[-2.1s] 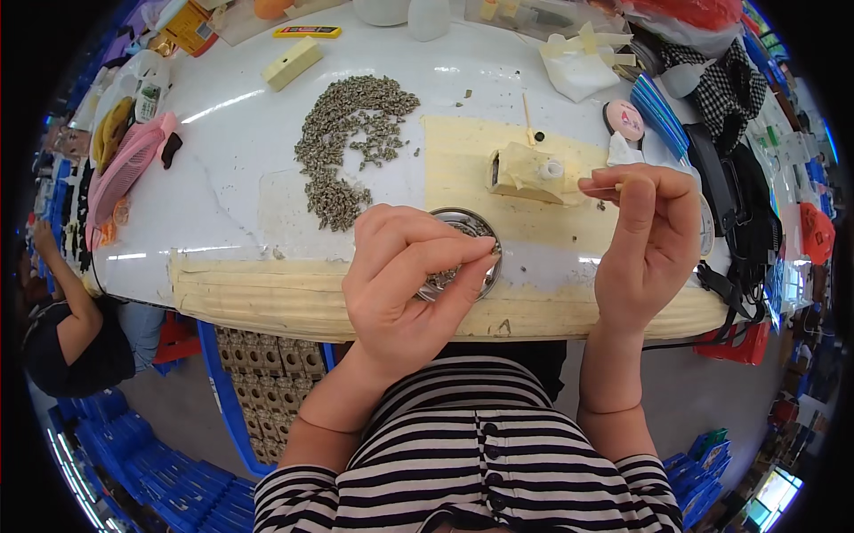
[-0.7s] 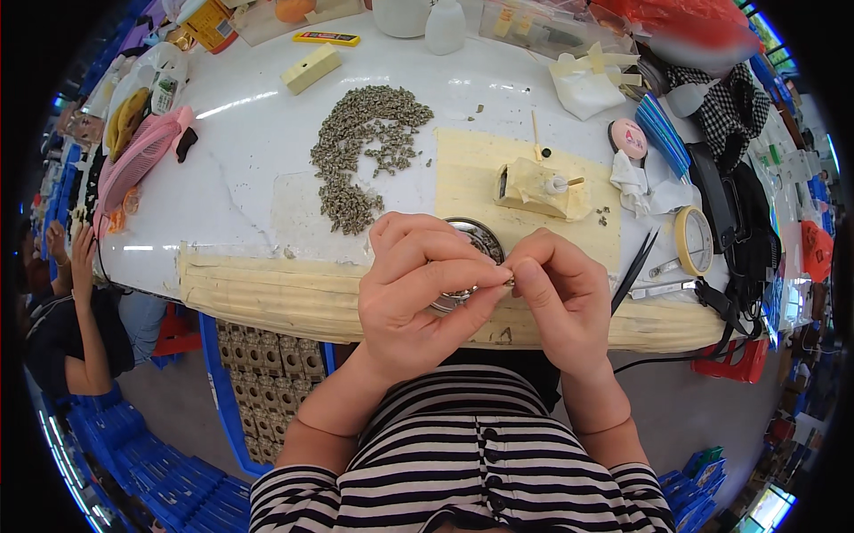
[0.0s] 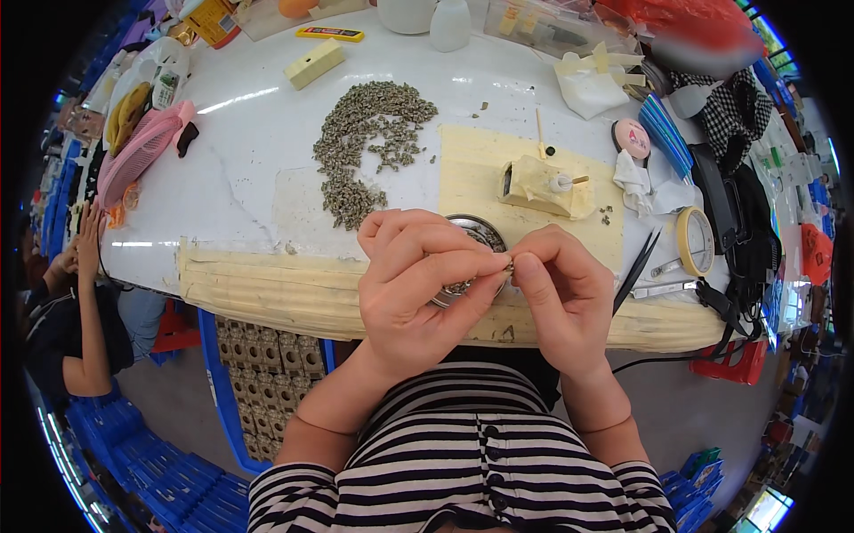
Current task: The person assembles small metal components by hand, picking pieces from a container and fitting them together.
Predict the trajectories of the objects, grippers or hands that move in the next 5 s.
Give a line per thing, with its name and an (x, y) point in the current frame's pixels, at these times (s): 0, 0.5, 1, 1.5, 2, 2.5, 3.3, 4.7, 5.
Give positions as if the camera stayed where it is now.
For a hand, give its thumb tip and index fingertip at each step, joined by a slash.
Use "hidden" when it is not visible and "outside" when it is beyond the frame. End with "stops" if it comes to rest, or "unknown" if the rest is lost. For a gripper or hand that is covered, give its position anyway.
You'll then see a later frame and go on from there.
right hand: (511, 262)/(508, 262) (510, 269)/(513, 258) (511, 268)/(521, 262) (510, 278)/(513, 267) (516, 277)/(520, 270) (510, 273)/(511, 262) (501, 278)/(509, 271) (519, 266)/(513, 264) (516, 276)/(517, 263)

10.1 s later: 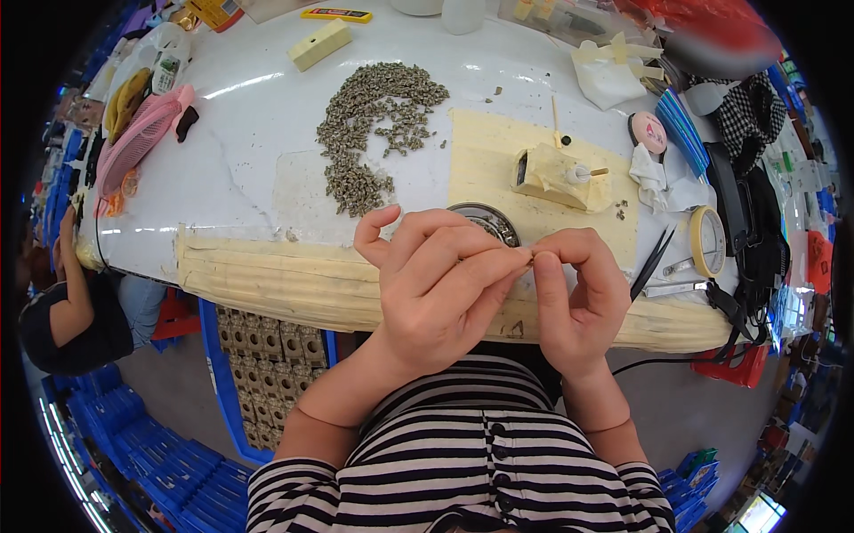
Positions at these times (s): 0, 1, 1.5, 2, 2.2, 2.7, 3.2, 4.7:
small metal component: (532, 257) (527, 255) (529, 269) (520, 250) (522, 248) (517, 240) (516, 243) (529, 259)
left hand: (504, 265)/(514, 256) (499, 264)/(510, 257) (509, 274)/(515, 263) (499, 255)/(498, 245) (498, 252)/(499, 244) (496, 247)/(495, 236) (493, 250)/(496, 239) (500, 264)/(512, 256)
right hand: (528, 255)/(536, 255) (525, 257)/(534, 256) (531, 260)/(525, 262) (520, 256)/(521, 249) (521, 256)/(526, 247) (516, 259)/(525, 232) (510, 260)/(525, 234) (521, 261)/(524, 248)

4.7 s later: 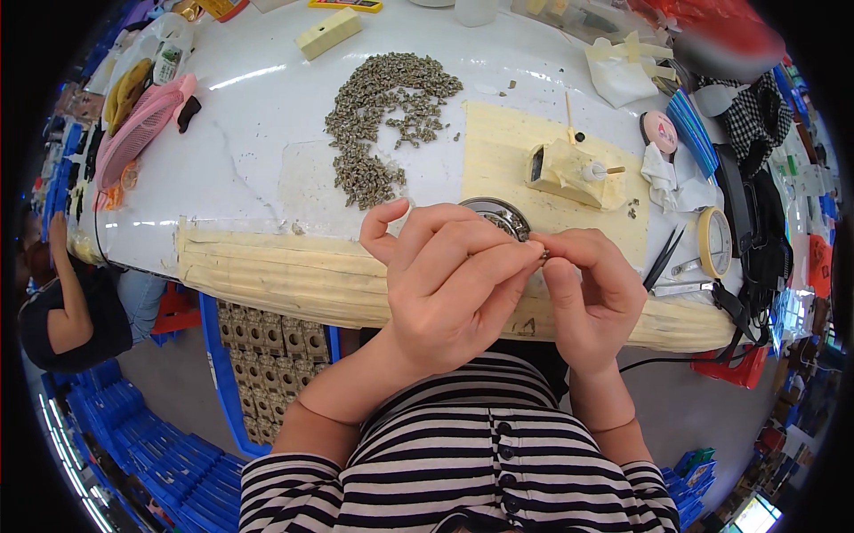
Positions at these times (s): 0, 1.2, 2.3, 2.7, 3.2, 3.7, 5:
small metal component: (543, 256) (543, 261) (535, 261) (533, 251) (535, 265) (525, 245) (531, 240)
needle applicator with tan handle: (612, 171) (612, 171) (612, 171) (612, 171) (612, 171) (612, 171) (587, 234)
left hand: (513, 260)/(527, 252) (519, 264)/(528, 253) (517, 266)/(529, 256) (513, 259)/(524, 251) (519, 267)/(526, 261) (504, 257)/(513, 248) (508, 241)/(510, 236)
right hand: (534, 258)/(538, 244) (543, 252)/(545, 255) (536, 253)/(535, 257) (534, 249)/(544, 250) (537, 254)/(536, 259) (640, 191)/(649, 182) (623, 229)/(601, 214)

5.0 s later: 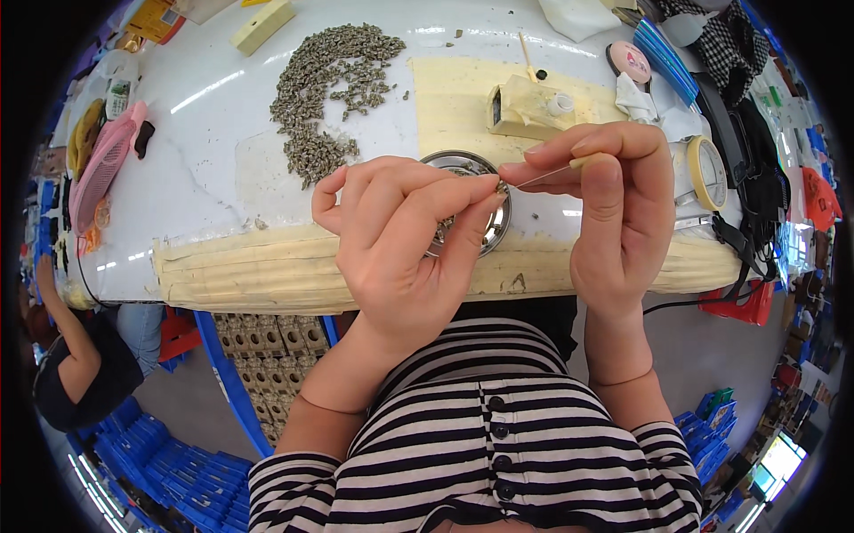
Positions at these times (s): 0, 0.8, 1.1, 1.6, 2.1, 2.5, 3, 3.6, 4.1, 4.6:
small metal component: (503, 188) (503, 187) (504, 189) (498, 191) (504, 196) (508, 190) (519, 202) (537, 217) (530, 207) (528, 206)
needle applicator with tan handle: (562, 169) (554, 171) (557, 168) (606, 91) (580, 100) stops
left hand: (478, 194)/(477, 187) (486, 198)/(482, 189) (484, 198)/(483, 190) (484, 203)/(485, 191) (484, 207)/(490, 196) (482, 202)/(488, 190) (488, 211)/(498, 198) (502, 235)/(519, 218) (498, 225)/(510, 205) (496, 224)/(508, 205)
right hand: (603, 158)/(574, 146) (585, 165)/(572, 147) (593, 152)/(576, 144) (618, 86)/(627, 89) (514, 200)/(517, 193) (510, 197)/(522, 180) (510, 217)/(516, 189) (522, 233)/(522, 213) (520, 219)/(538, 208) (523, 207)/(531, 201)

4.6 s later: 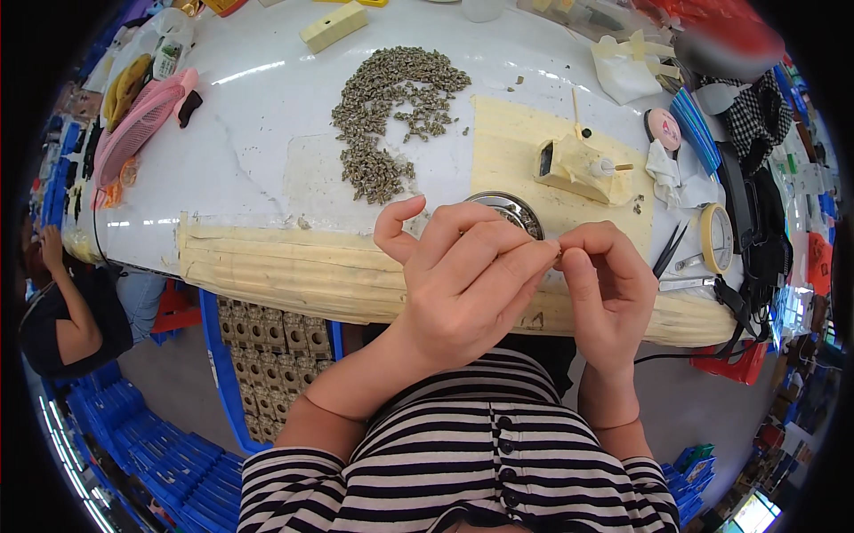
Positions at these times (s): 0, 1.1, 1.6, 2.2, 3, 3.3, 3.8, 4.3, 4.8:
small metal component: (559, 253) (547, 245) (546, 255) (543, 266) (545, 253) (546, 253) (550, 274) (551, 261) (553, 263)
left hand: (527, 265)/(544, 250) (515, 257)/(534, 245) (522, 262)/(538, 251) (529, 271)/(537, 259) (516, 257)/(528, 247) (517, 259)/(533, 248) (522, 278)/(535, 266) (521, 269)/(535, 257) (523, 272)/(540, 258)
right hand: (554, 253)/(561, 249) (548, 248)/(561, 248) (551, 250)/(547, 250) (552, 255)/(531, 256) (543, 264)/(550, 249) (547, 260)/(552, 252) (559, 265)/(543, 264) (549, 265)/(555, 256) (556, 257)/(547, 255)

